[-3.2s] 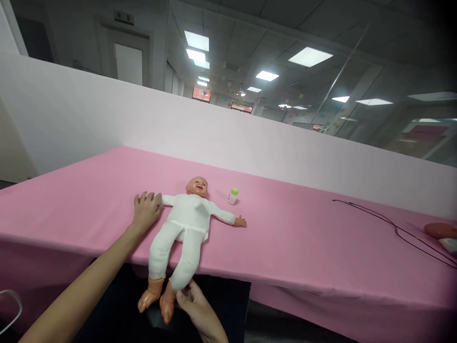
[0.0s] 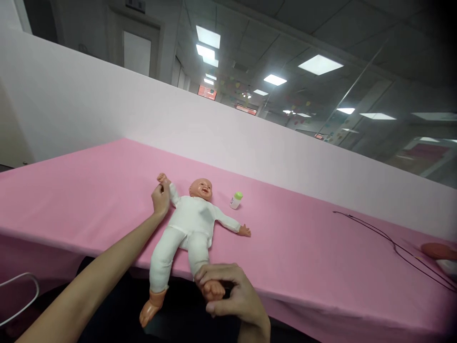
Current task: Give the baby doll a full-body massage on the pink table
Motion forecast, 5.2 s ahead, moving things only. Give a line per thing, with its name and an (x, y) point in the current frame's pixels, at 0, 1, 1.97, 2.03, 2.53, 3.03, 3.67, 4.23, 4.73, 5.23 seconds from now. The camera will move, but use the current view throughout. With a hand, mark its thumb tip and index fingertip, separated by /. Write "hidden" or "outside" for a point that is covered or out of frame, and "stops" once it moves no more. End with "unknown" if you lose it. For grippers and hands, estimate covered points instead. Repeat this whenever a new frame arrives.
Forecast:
right hand: (204, 301)/(199, 279) (211, 232)/(207, 230) (221, 239)/(217, 231) (222, 253)/(219, 241) (208, 230)/(208, 224) (208, 275)/(206, 259) (205, 304)/(201, 286) (203, 290)/(200, 276) (202, 232)/(202, 225) outside/(178, 325)

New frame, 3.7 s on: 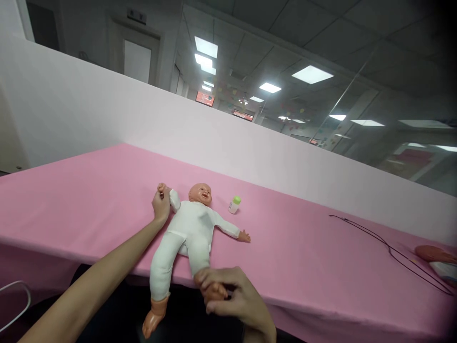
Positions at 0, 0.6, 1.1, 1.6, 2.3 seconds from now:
left hand: (167, 187)/(170, 194) (174, 190)/(174, 195) (190, 203)/(185, 207) (165, 192)/(148, 184) (199, 196)/(186, 190)
right hand: (207, 311)/(202, 293) (204, 297)/(201, 283) (202, 238)/(202, 231) outside/(179, 335) (219, 232)/(215, 237)

